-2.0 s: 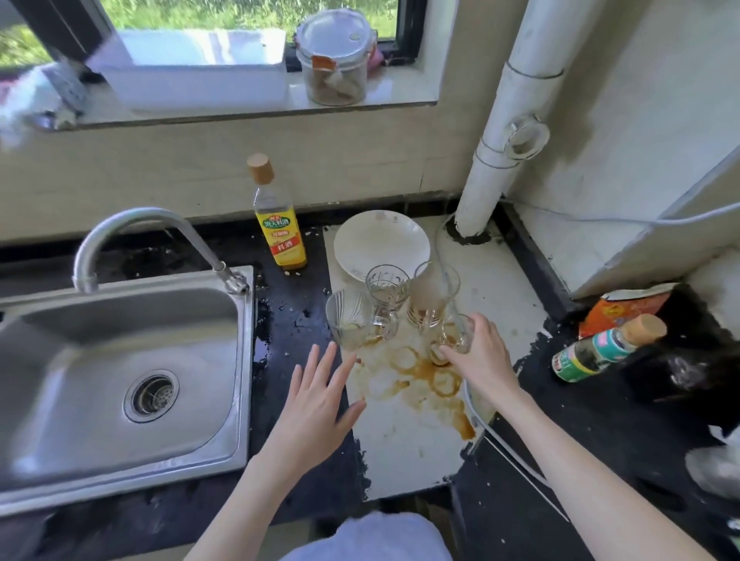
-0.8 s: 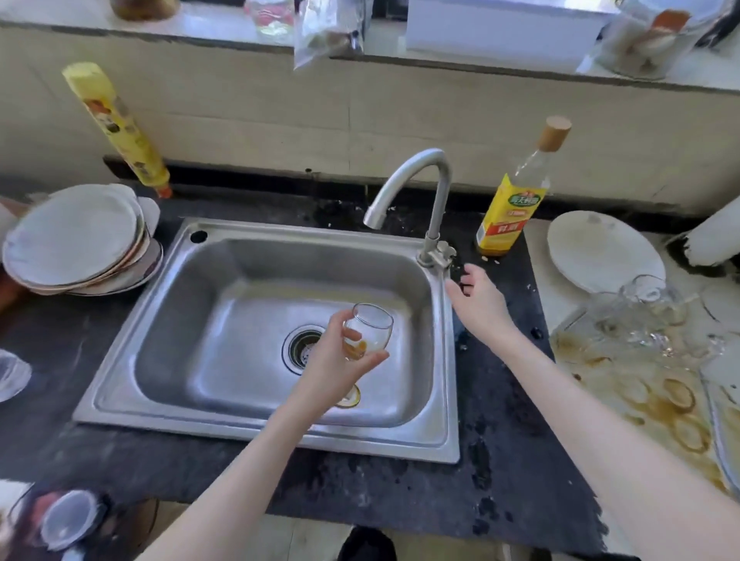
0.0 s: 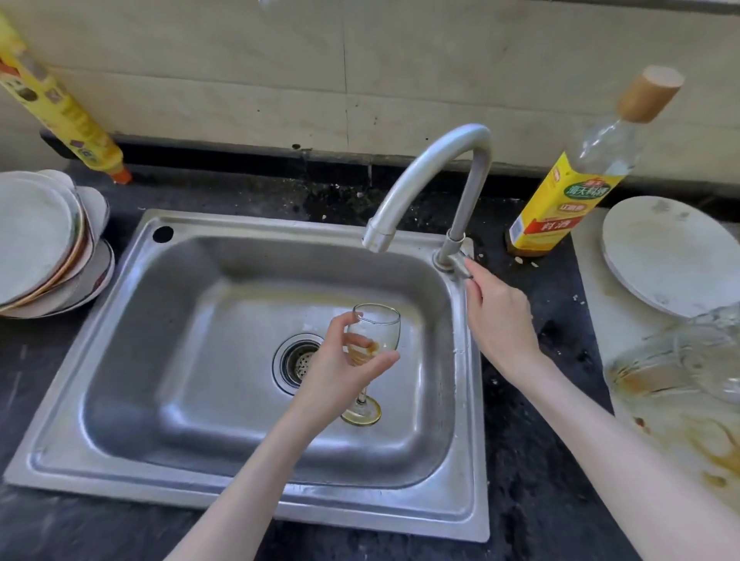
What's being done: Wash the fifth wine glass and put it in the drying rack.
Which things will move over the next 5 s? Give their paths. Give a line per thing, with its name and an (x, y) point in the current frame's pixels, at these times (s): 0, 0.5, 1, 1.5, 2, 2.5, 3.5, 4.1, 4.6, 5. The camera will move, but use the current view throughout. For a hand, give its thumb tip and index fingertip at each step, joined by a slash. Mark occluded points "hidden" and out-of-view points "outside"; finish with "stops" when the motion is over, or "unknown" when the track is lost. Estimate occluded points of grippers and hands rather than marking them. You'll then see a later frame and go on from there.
small clear wine glass: (371, 350) (364, 348) (351, 388) (338, 329) (345, 320) (368, 332) (372, 374) (366, 324) (375, 328) (378, 341)
left hand: (396, 352)/(370, 316) (391, 348)/(361, 316) (358, 353)/(361, 387) (332, 302)/(344, 337) (336, 287)/(342, 312) (388, 332)/(368, 310) (349, 359)/(360, 370) (345, 318)/(343, 296) (358, 340)/(377, 318) (361, 359)/(360, 354)
right hand: (471, 278)/(464, 251) (446, 300)/(456, 270) (365, 371)/(364, 380) (367, 316)/(348, 329) (383, 314)/(362, 331) (367, 360)/(373, 339) (365, 362)/(360, 387) (387, 312)/(362, 320) (391, 297)/(356, 319) (379, 307)/(358, 337)

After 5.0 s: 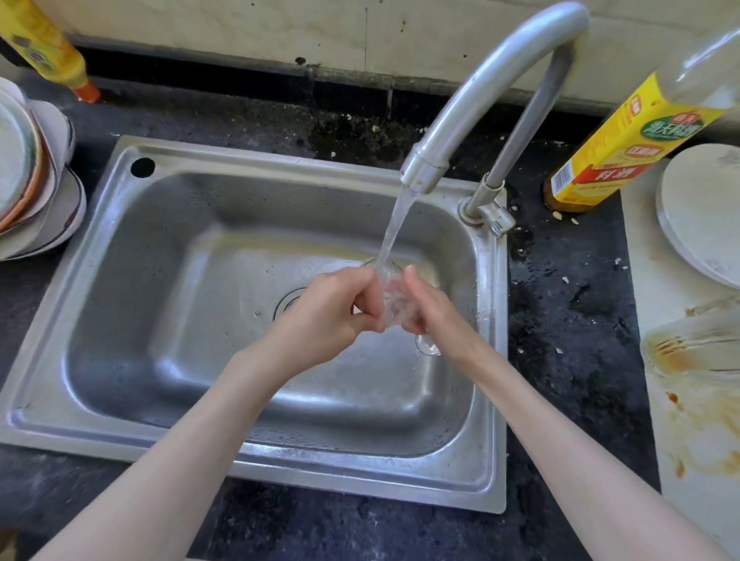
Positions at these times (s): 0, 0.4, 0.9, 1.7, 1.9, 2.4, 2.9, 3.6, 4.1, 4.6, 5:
small clear wine glass: (397, 303) (392, 305) (382, 303) (388, 296) (391, 311) (394, 312) (380, 303) (391, 317) (387, 316) (391, 301) (400, 303)
left hand: (376, 322)/(378, 318) (385, 324)/(371, 316) (383, 298)/(377, 301) (374, 313)/(368, 304) (363, 330)/(376, 331) (375, 335)/(376, 329) (385, 317)/(371, 310) (362, 337)/(376, 338) (377, 336)/(378, 337) (387, 322)/(388, 321) (395, 325)/(378, 319)
right hand: (400, 265)/(372, 297) (392, 261)/(357, 293) (382, 266)/(357, 297) (381, 270)/(364, 284) (396, 260)/(359, 304) (397, 266)/(373, 320) (377, 273)/(361, 296) (388, 270)/(359, 320) (387, 271)/(357, 313) (395, 253)/(363, 310) (404, 251)/(369, 318)

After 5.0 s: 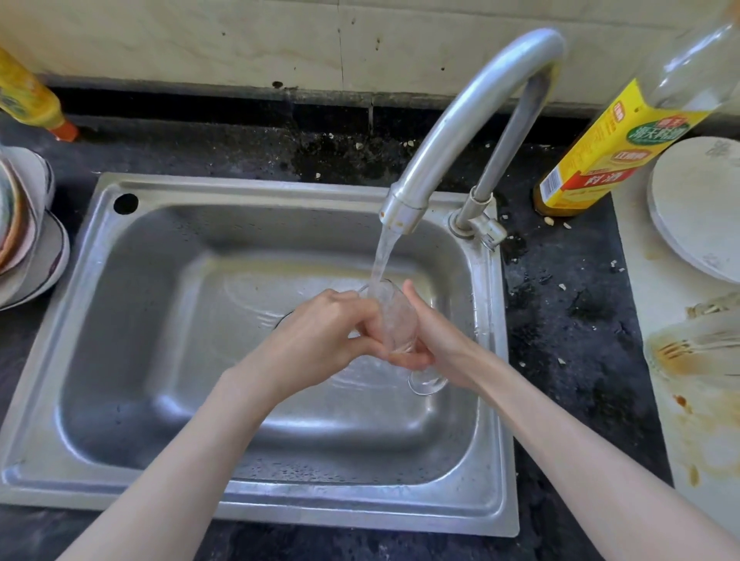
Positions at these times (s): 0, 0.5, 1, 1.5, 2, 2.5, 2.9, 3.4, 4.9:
small clear wine glass: (395, 327) (375, 320) (375, 308) (374, 307) (380, 299) (364, 298) (349, 293) (345, 279) (346, 311)
left hand: (391, 351)/(374, 348) (370, 280)/(369, 299) (371, 253)/(393, 278) (377, 253)/(376, 276) (362, 236)/(388, 241) (357, 247)/(369, 266) (366, 255)/(346, 277) (349, 234)/(342, 250) (330, 279)/(348, 303)
right hand: (395, 273)/(365, 343) (383, 341)/(383, 367) (379, 320)/(384, 348) (382, 326)/(376, 351) (373, 330)/(380, 348) (361, 317)/(373, 338) (367, 313)/(373, 343) (351, 298)/(357, 319) (361, 308)/(360, 301)

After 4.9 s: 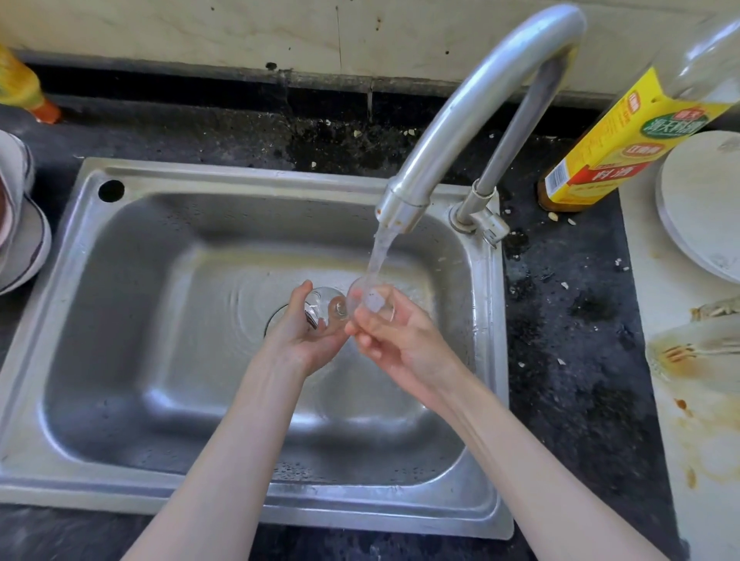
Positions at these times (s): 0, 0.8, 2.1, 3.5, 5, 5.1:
small clear wine glass: (341, 308) (353, 290) (388, 323) (390, 307) (384, 304) (386, 284)
left hand: (325, 274)/(343, 298) (373, 258)/(334, 239) (377, 282)/(398, 252) (352, 262)/(346, 295) (338, 272)/(350, 306) (348, 263)/(367, 288)
right hand: (356, 307)/(355, 298) (361, 316)/(370, 329) (399, 253)/(363, 307) (406, 236)/(358, 294) (401, 243)/(389, 319) (415, 236)/(378, 296)

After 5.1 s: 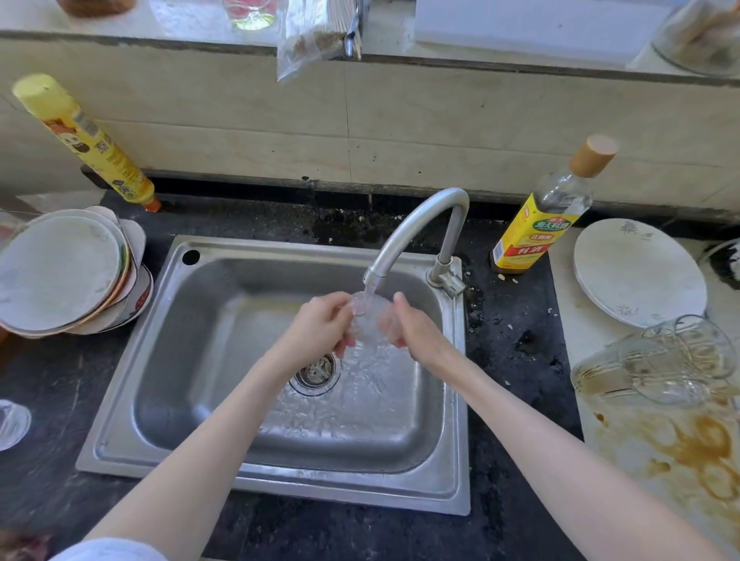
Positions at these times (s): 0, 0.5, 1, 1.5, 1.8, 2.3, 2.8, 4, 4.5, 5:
small clear wine glass: (375, 320) (381, 321) (379, 320) (388, 306) (380, 313) (392, 339) (401, 358) hidden hidden hidden
left hand: (351, 307)/(362, 322) (399, 338)/(389, 293) (396, 339)/(382, 301) (402, 323)/(386, 281) (394, 325)/(372, 286) (397, 358)/(373, 321) (387, 380)/(371, 337) unknown
right hand: (394, 291)/(370, 329) (395, 295)/(360, 310) (449, 295)/(441, 295) (476, 270)/(457, 275) (413, 335)/(396, 355) (417, 312)/(410, 315) (405, 322)/(400, 329) unknown

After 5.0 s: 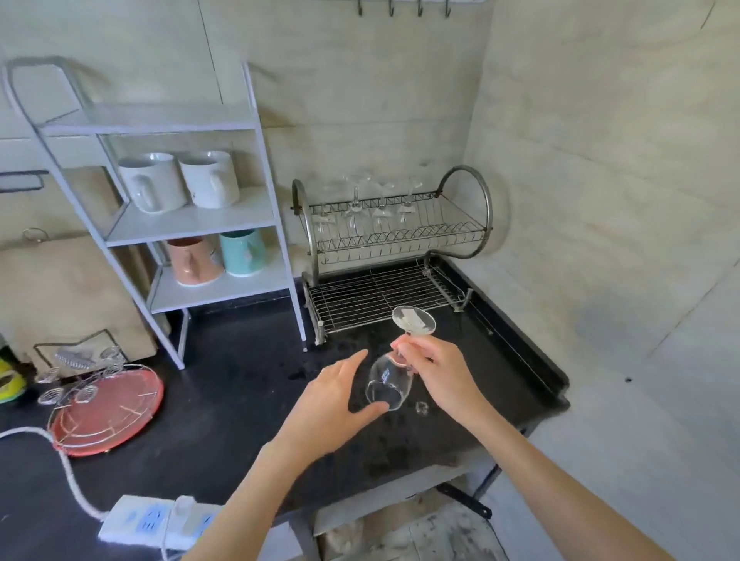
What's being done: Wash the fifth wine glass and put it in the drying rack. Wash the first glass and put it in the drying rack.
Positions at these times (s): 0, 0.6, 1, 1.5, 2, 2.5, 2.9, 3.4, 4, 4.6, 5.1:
small clear wine glass: (397, 364) (426, 235) (463, 174) (438, 197) (439, 197) (456, 190) hidden hidden hidden hidden hidden
left hand: (390, 398)/(370, 343) (422, 257)/(409, 229) (428, 230)/(412, 208) (419, 257)/(410, 225) (418, 255)/(410, 226) (404, 315)/(368, 291) outside unknown
right hand: (400, 344)/(389, 346) (427, 248)/(416, 248) (456, 166)/(449, 170) (434, 195)/(429, 199) (431, 196)/(435, 195) (405, 298)/(390, 266) outside outside unknown

